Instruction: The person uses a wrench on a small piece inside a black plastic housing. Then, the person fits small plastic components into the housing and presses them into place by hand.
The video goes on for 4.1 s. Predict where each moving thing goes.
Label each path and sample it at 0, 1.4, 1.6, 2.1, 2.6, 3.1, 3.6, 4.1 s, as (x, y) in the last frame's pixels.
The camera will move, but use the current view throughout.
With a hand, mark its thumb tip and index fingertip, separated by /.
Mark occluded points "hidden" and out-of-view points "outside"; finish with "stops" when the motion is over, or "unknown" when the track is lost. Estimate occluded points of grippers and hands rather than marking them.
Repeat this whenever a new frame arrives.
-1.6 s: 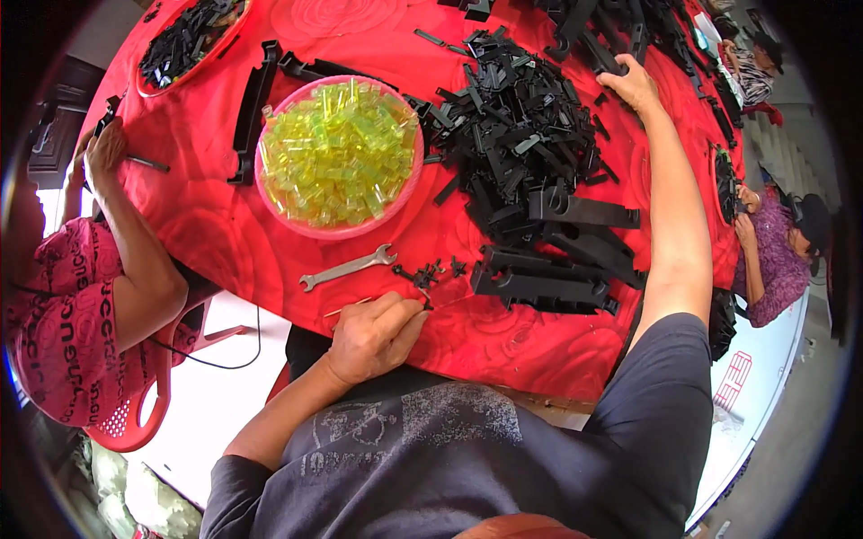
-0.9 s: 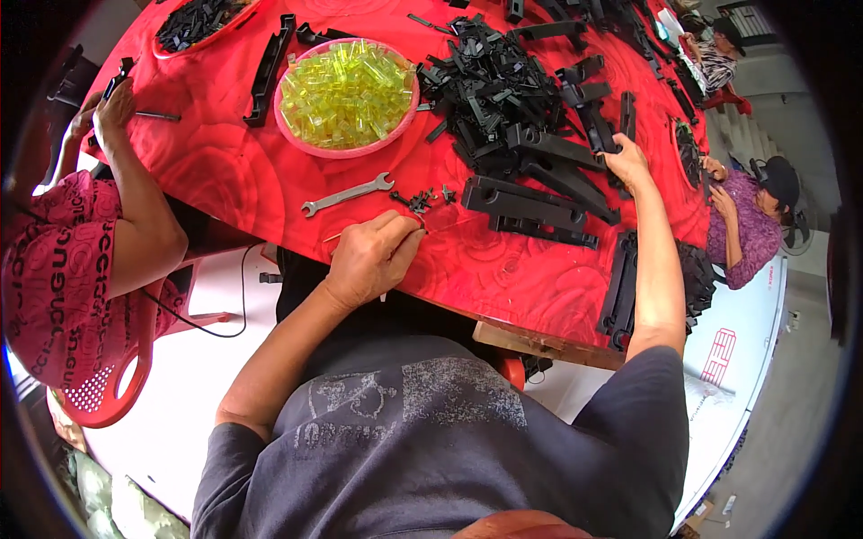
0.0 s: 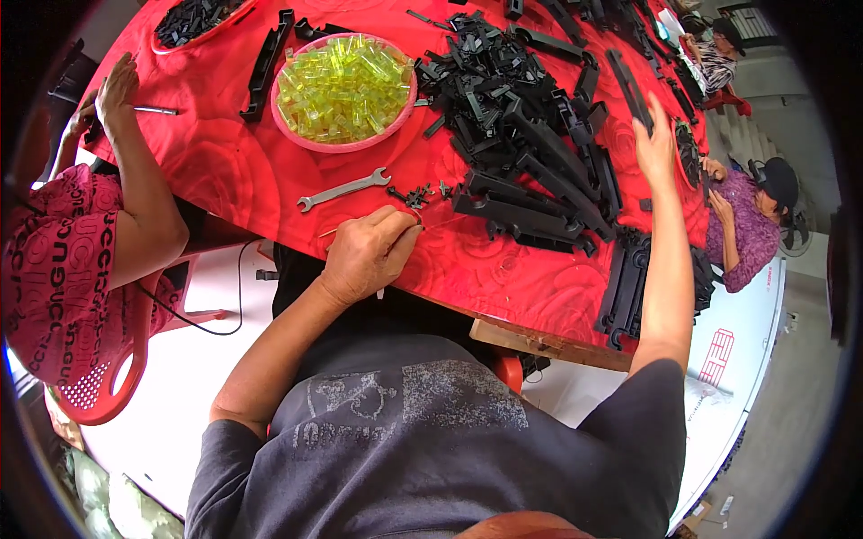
long black plastic housing: (630, 90) (591, 200) (593, 201) (591, 190) (487, 235) (477, 245) (467, 248) (474, 236)
long black plastic housing: (519, 216) (515, 206) (534, 206) (539, 188) (562, 223) stops
left hand: (415, 232)/(411, 228) (482, 225)/(461, 178) (507, 221)/(476, 167) (502, 179)/(492, 141) (431, 214)/(430, 193) (416, 249)/(414, 218) (406, 250)/(406, 225) (352, 121)/(351, 110)
right hand: (635, 118)/(645, 96) (588, 260)/(582, 225) (594, 259)/(589, 225) (591, 246)/(594, 210) (517, 274)/(521, 239) (505, 267)/(516, 236) (495, 261)/(508, 239) (500, 253)/(515, 234)

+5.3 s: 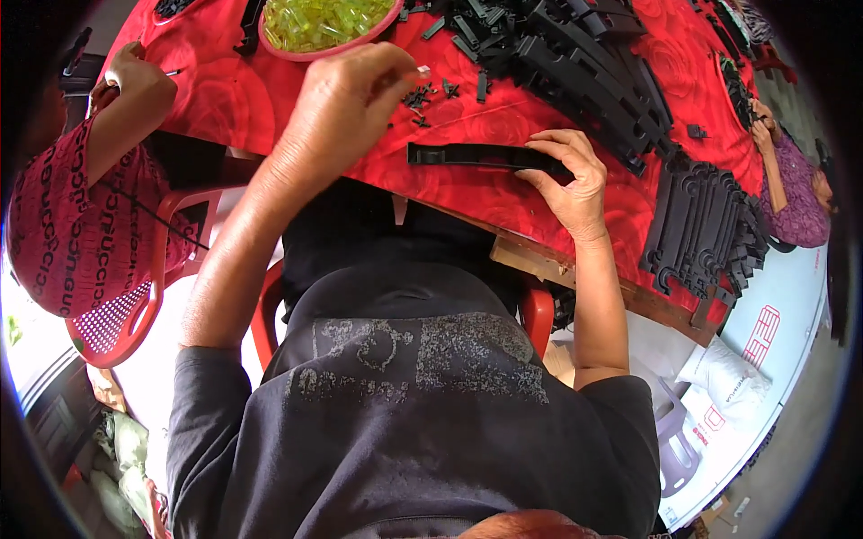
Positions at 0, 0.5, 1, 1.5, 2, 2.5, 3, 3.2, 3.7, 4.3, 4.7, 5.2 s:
small yellow-green clear vial: (421, 71) (481, 162) (498, 168) stops
left hand: (407, 82)/(409, 66) (461, 162)/(467, 150) (476, 165)/(490, 158) (451, 176)/(456, 157) (473, 187)/(469, 167) (468, 189)/(475, 165) (458, 184)/(471, 163) (459, 180)/(469, 165) (463, 175)/(486, 160) (463, 174)/(484, 158) (460, 178)/(471, 165) (461, 180)/(474, 166)

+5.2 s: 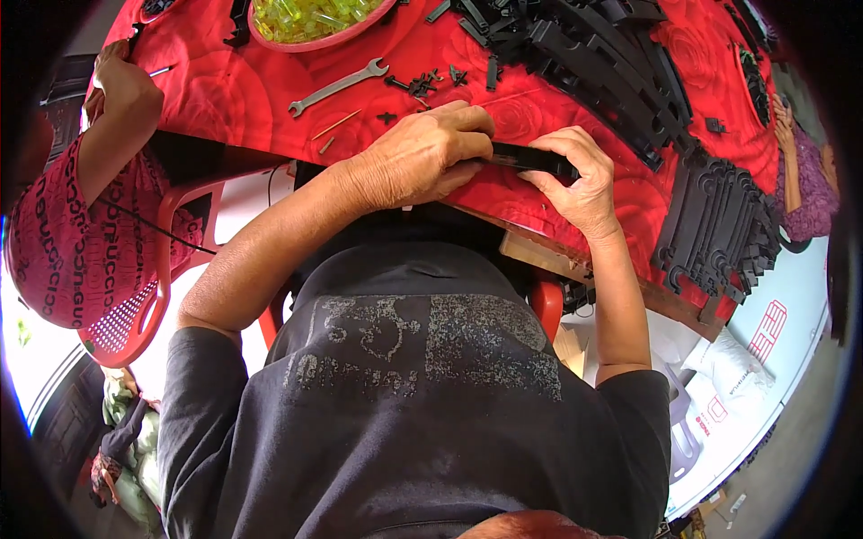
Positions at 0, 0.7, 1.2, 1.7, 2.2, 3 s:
long black plastic housing: (499, 154) (521, 153) (502, 150) stops
left hand: (471, 170)/(484, 155) (483, 164)/(512, 151) (466, 164)/(485, 149) (472, 164)/(496, 151) stops

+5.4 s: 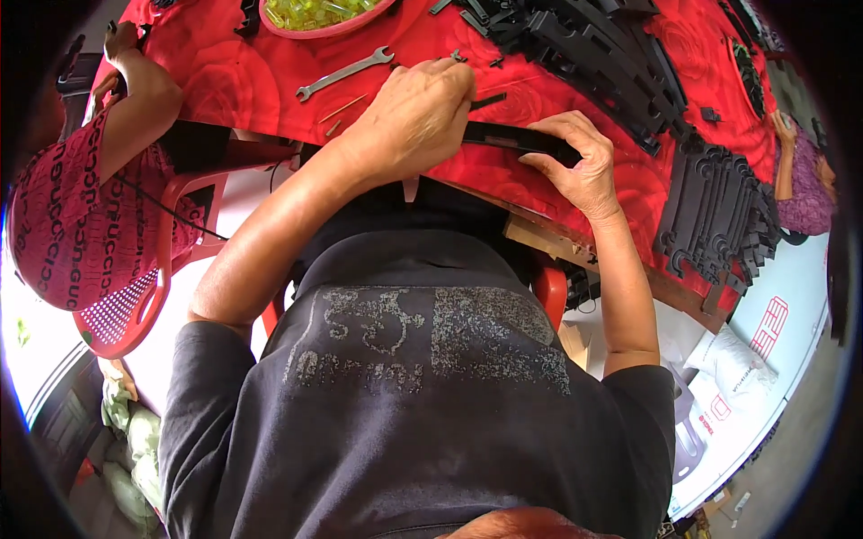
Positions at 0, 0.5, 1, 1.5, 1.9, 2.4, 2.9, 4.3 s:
long black plastic housing: (499, 136) (499, 140) (505, 139) (522, 142) (518, 140) (495, 136) (491, 148) (482, 170)
small flat black plastic strip: (487, 101) (488, 130) (498, 134) (521, 139) (519, 138) (502, 135) (500, 147) (489, 172)
left hand: (461, 96)/(460, 89) (458, 122)/(462, 116) (465, 131)/(476, 121) (476, 139)/(495, 126) (475, 141)/(491, 129) (470, 149)/(475, 130) (469, 163)/(473, 146) (460, 186)/(459, 172)
right hand: (524, 156)/(535, 130) (524, 156)/(536, 129) (527, 157)/(548, 131) (531, 158)/(535, 137) (531, 153)/(530, 135) (532, 154)/(531, 140) (532, 164)/(528, 153) (513, 198)/(517, 175)

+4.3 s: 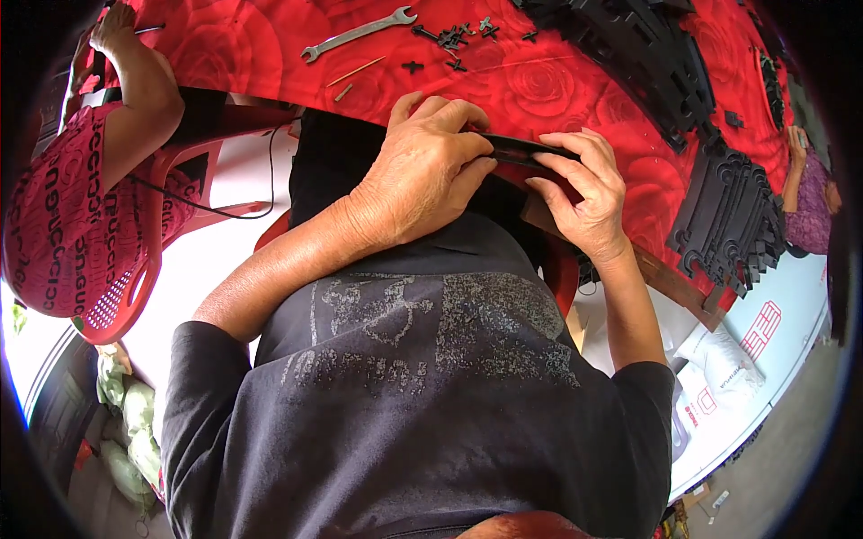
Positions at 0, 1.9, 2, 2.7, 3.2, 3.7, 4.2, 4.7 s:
long black plastic housing: (506, 151) (514, 153) (515, 151) (503, 153) (504, 150) (503, 155) (515, 159) (521, 160)
left hand: (482, 166)/(481, 151) (491, 165)/(495, 152) (491, 165)/(494, 151) (483, 142)/(480, 131) (477, 142)/(479, 131) (477, 145)/(483, 132) (492, 147)/(495, 138) (504, 147)/(507, 141)
right hand: (534, 181)/(542, 159) (532, 169)/(535, 155) (531, 169)/(535, 155) (545, 160)/(552, 149) (548, 169)/(555, 143) (537, 175)/(552, 155) (535, 178)/(561, 153) (535, 181)/(545, 160)

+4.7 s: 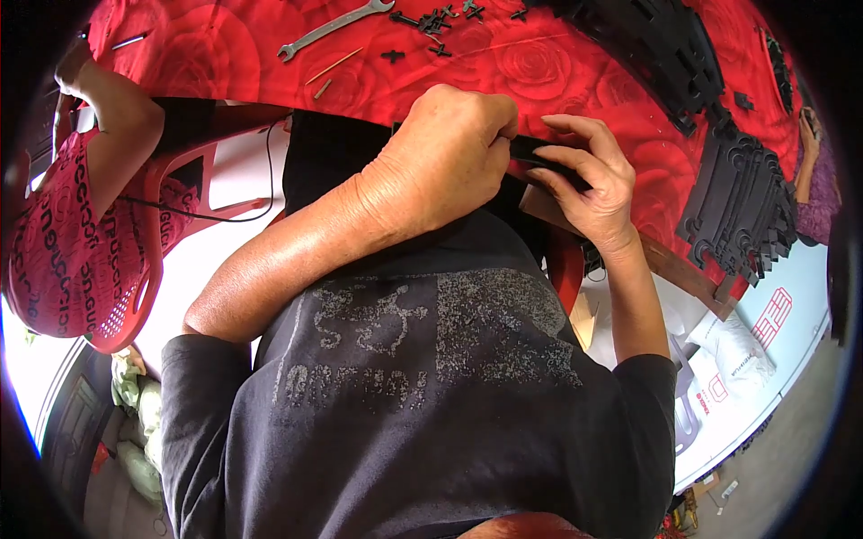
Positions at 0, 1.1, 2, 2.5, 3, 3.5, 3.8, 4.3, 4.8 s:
long black plastic housing: (520, 150) (490, 146) (495, 158) (504, 164) (518, 161) (498, 136) (505, 139) (520, 177) (534, 186)
small flat black plastic strip: (525, 148) (504, 151) (513, 164) hidden hidden hidden hidden hidden hidden
left hand: (501, 138)/(503, 131) (445, 132)/(446, 113) (457, 171)/(479, 129) (474, 178)/(503, 137) (482, 176)/(512, 134) (500, 191)/(515, 168) (477, 161)/(504, 121) (485, 192)/(510, 155) (502, 202)/(524, 161)
right hand: (536, 171)/(545, 149) (537, 168)/(534, 152) (538, 171)/(534, 128) (518, 168)/(520, 167) (517, 159)/(522, 165) (510, 131)/(512, 124) (515, 139)/(518, 133) (516, 172)/(524, 172) (553, 192)/(566, 202)

